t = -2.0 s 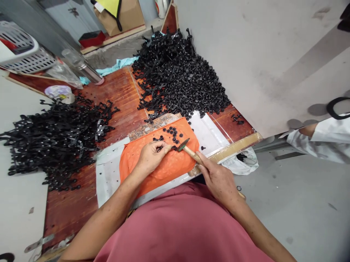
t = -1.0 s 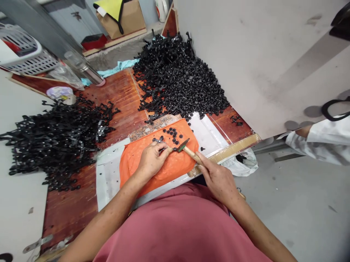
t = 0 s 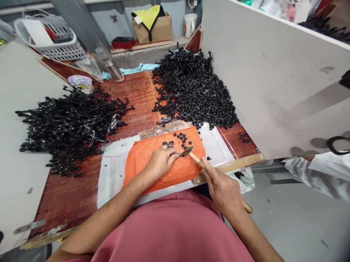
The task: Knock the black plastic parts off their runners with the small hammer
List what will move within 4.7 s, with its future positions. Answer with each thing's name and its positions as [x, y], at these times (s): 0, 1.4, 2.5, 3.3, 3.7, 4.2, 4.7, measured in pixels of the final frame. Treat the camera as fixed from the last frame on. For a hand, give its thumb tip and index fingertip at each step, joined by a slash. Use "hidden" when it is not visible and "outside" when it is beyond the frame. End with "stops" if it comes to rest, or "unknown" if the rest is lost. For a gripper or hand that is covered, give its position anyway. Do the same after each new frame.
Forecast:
small wooden-handled hammer: [202, 165] [174, 159] [176, 157] [207, 170] [205, 173] [205, 172] [195, 160]
black plastic runner: [172, 150] [164, 119] hidden hidden hidden hidden hidden
black plastic runner: hidden hidden [142, 123] [162, 150] [167, 151] stops
left hand: [177, 154]/[178, 156] [149, 114]/[154, 114] [143, 116]/[142, 117] [167, 149]/[166, 154] [172, 151]/[170, 157] [174, 153]/[172, 158] [173, 153]/[172, 159]
right hand: [207, 174]/[204, 159] [182, 157]/[177, 156] [183, 154]/[179, 152] [209, 177]/[206, 170] [208, 178]/[204, 168] [208, 178]/[203, 167] [201, 168]/[197, 152]

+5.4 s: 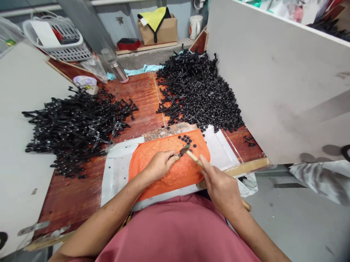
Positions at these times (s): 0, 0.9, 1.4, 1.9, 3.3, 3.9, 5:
black plastic runner: [173, 156] [167, 162] [166, 165] [170, 162] [174, 157] [172, 157] [178, 162]
left hand: [178, 158]/[176, 164] [172, 153]/[171, 156] [171, 159]/[171, 161] [176, 155]/[173, 161] [180, 157]/[177, 162] [180, 157]/[175, 163] [185, 163]/[181, 157]
right hand: [206, 172]/[202, 157] [206, 178]/[202, 164] [205, 178]/[201, 164] [205, 179]/[202, 165] [210, 175]/[205, 160] [208, 171]/[202, 155] [190, 169]/[192, 170]

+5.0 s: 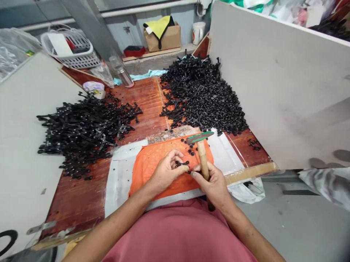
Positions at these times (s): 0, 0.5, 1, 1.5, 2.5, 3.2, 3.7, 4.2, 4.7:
small wooden-handled hammer: [203, 162] [221, 166] [220, 170] [219, 170] [209, 160] [211, 157] [209, 154] [188, 148] [182, 156]
black plastic runner: [181, 164] [183, 158] [187, 156] [188, 155] [187, 157] [187, 157] [184, 156] [156, 166] [164, 179]
left hand: [188, 166]/[183, 160] [184, 151]/[182, 155] [186, 149]/[185, 153] [187, 149]/[185, 153] [186, 150]/[185, 151] [185, 151]/[184, 151] [185, 148]/[179, 153] [160, 165]/[162, 168] [164, 168]/[163, 172]
right hand: [192, 172]/[195, 173] [218, 172]/[214, 165] [221, 178]/[217, 168] [221, 178]/[216, 168] [216, 168]/[212, 153] [215, 168]/[211, 152] [206, 158]/[205, 159] [186, 150]/[191, 152] [179, 158]/[185, 158]

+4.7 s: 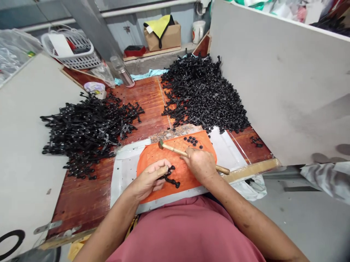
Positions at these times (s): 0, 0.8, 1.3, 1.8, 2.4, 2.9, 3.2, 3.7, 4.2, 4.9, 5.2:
small wooden-handled hammer: [186, 154] [216, 164] [216, 164] [216, 164] [215, 165] [205, 166] [203, 167] [202, 158] [205, 163] [221, 169] [221, 169]
black plastic runner: [170, 177] [183, 162] [183, 163] [182, 162] [183, 162] [183, 163] [183, 163] [192, 169] [188, 166] [192, 154] [192, 154]
left hand: [170, 165]/[168, 170] [181, 156]/[179, 162] [181, 158]/[180, 163] [181, 156]/[180, 161] [182, 157]/[181, 161] [180, 157]/[180, 158] [180, 156]/[181, 156] [189, 165]/[190, 154] [194, 160]/[190, 160] [200, 147]/[192, 150] [200, 148]/[192, 151]
right hand: [183, 156]/[189, 155] [216, 169]/[214, 167] [216, 169]/[214, 168] [216, 169]/[214, 168] [215, 171]/[213, 166] [214, 174]/[207, 159] [211, 174]/[205, 160] [196, 168]/[195, 166] [197, 170]/[195, 170] [227, 178]/[222, 167] [227, 177]/[222, 165]

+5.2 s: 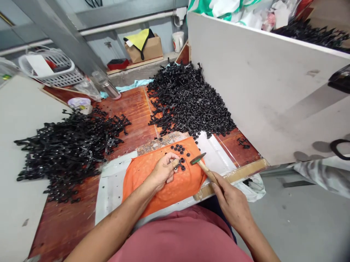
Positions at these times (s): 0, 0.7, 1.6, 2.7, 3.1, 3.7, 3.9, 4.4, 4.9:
small wooden-handled hammer: [210, 175] [202, 170] [185, 162] [204, 181] [204, 180] [203, 179] [198, 171] [181, 165] [182, 165]
black plastic runner: [177, 164] [177, 165] [154, 183] [170, 168] stops
left hand: [183, 157]/[178, 160] [183, 158]/[179, 160] [158, 180]/[157, 180] [175, 164]/[172, 166] [176, 163]/[172, 166] [178, 162]/[174, 167] [178, 163]/[173, 167] stops
right hand: [216, 184]/[211, 171] [211, 179]/[205, 162] [185, 162]/[186, 166] [207, 187]/[203, 174] [206, 187]/[202, 175] [207, 185]/[202, 175] [199, 177]/[195, 176] [179, 165]/[179, 168] [179, 165]/[180, 170]

